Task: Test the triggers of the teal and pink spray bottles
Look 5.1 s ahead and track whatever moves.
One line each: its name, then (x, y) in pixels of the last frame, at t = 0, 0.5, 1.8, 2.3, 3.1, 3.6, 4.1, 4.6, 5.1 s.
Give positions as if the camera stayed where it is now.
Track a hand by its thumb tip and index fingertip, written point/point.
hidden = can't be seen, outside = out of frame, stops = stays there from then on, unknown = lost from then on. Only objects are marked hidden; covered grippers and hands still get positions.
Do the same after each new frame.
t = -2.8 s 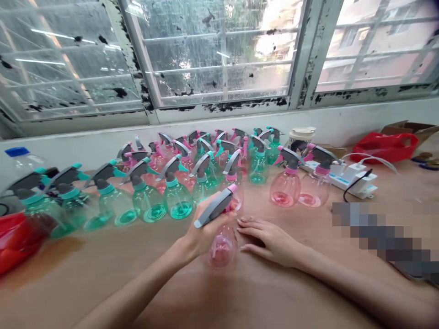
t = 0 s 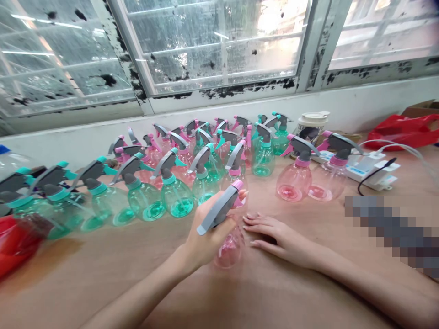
pink spray bottle with grey trigger head: (227, 234) (227, 234) (226, 233) (226, 233) (225, 232) (230, 236) (259, 222) (271, 186) (264, 177)
left hand: (232, 217)/(237, 213) (235, 216)/(246, 202) (233, 216)/(234, 215) (236, 215)/(243, 207) (235, 214)/(240, 206) (239, 206)/(243, 199) (271, 212)/(265, 187) (249, 246)/(249, 232) (246, 242)/(245, 231)
right hand: (253, 247)/(242, 230) (253, 247)/(242, 229) (254, 247)/(242, 229) (255, 247)/(242, 229) (255, 252)/(243, 228) (244, 271)/(241, 217) (247, 244)/(250, 209) (265, 200)/(274, 176) (259, 188)/(268, 164)

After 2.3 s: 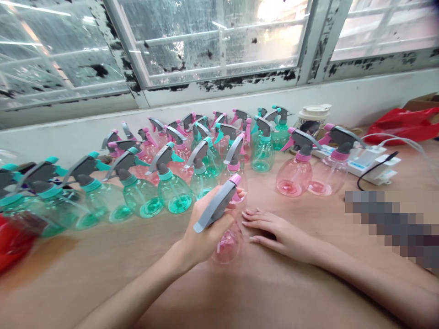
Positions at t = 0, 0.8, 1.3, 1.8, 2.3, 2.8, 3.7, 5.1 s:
pink spray bottle with grey trigger head: (224, 230) (224, 229) (229, 233) (258, 218) (270, 181) (263, 172) stops
deeper pink spray bottle with grey trigger head: (295, 167) (295, 167) (295, 167) (295, 167) (295, 167) (295, 167) (292, 165) (236, 262)
left hand: (235, 211)/(242, 203) (233, 210)/(239, 202) (238, 202)/(242, 195) (271, 208)/(265, 183) (248, 242)/(248, 228) (245, 238)/(244, 227) (240, 232)/(236, 224) (252, 233)/(241, 202)
right hand: (253, 243)/(240, 225) (254, 247)/(242, 224) (242, 267)/(240, 213) (246, 240)/(249, 205) (264, 196)/(274, 171) (258, 184)/(267, 159) (288, 167)/(295, 153) (220, 309)/(233, 242)

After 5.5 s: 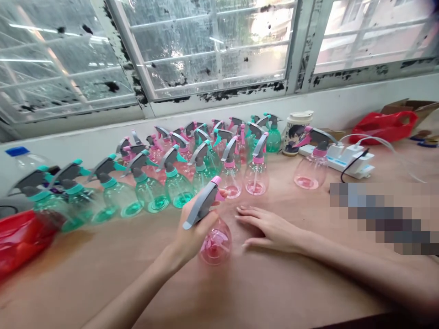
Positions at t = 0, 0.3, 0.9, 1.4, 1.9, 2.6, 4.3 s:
deeper pink spray bottle with grey trigger head: (214, 230) (222, 216) (222, 211) (221, 211) (223, 211) (220, 212) (219, 210)
left hand: (219, 210)/(227, 194) (226, 203)/(234, 193) (224, 203)/(223, 204) (227, 203)/(234, 183) (228, 201)/(234, 191) (225, 204)/(230, 199) (222, 200)/(222, 201)

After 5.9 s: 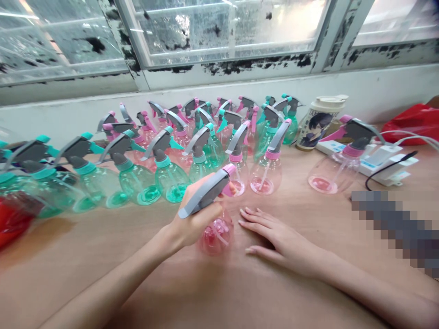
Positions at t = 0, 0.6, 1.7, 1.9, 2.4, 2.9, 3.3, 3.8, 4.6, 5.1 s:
deeper pink spray bottle with grey trigger head: (215, 219) (217, 217) (215, 217) (215, 218) (228, 218) (293, 216) (308, 186) (301, 160) stops
left hand: (223, 203)/(226, 203) (224, 201)/(236, 177) (220, 204)/(224, 204) (222, 204)/(230, 193) (232, 203)/(230, 204) (309, 197)/(317, 172) (276, 229)/(271, 199) (245, 222)/(241, 206) (239, 219)/(234, 202) (242, 217)/(235, 203)
right hand: (250, 254)/(239, 223) (250, 253)/(238, 223) (250, 253)/(239, 223) (249, 255)/(240, 221) (250, 258)/(246, 217) (275, 245)/(283, 208) (303, 205)/(312, 185) (297, 172)/(305, 157) (328, 165)/(327, 155) (303, 167)/(306, 156)

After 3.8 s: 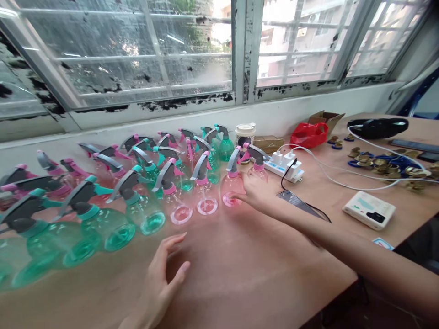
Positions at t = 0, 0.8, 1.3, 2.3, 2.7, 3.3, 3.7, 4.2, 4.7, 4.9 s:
pale pink spray bottle with grey trigger head: (257, 168) (257, 168) (256, 173) (262, 215) (179, 287) (134, 314) (140, 299) (144, 290) (148, 285) (150, 285)
left hand: (184, 256)/(184, 239) (183, 253)/(180, 236) (184, 251)/(181, 237) (194, 256)/(196, 239) (187, 282)/(172, 224) (123, 314)/(127, 274) (133, 287)/(156, 250) (148, 265)/(154, 261) (149, 269)/(163, 248) (152, 270)/(167, 243)
right hand: (231, 192)/(237, 178) (246, 185)/(248, 175) (232, 189)/(237, 178) (249, 198)/(259, 200) (158, 273)/(179, 275) outside/(104, 312) (188, 296)/(182, 255) (184, 278)/(182, 256) (187, 276)/(180, 257) (188, 276)/(180, 256)

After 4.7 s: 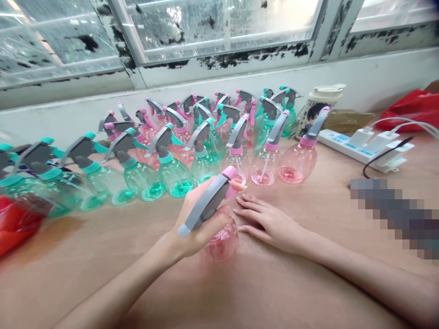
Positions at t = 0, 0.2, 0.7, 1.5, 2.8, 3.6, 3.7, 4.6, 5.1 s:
left hand: (230, 209)/(240, 195) (233, 212)/(243, 192) (232, 212)/(245, 191) (223, 214)/(244, 198) (220, 212)/(232, 205) (226, 212)/(236, 200) (226, 213)/(234, 202) (226, 210)/(222, 210) (226, 213)/(227, 209)

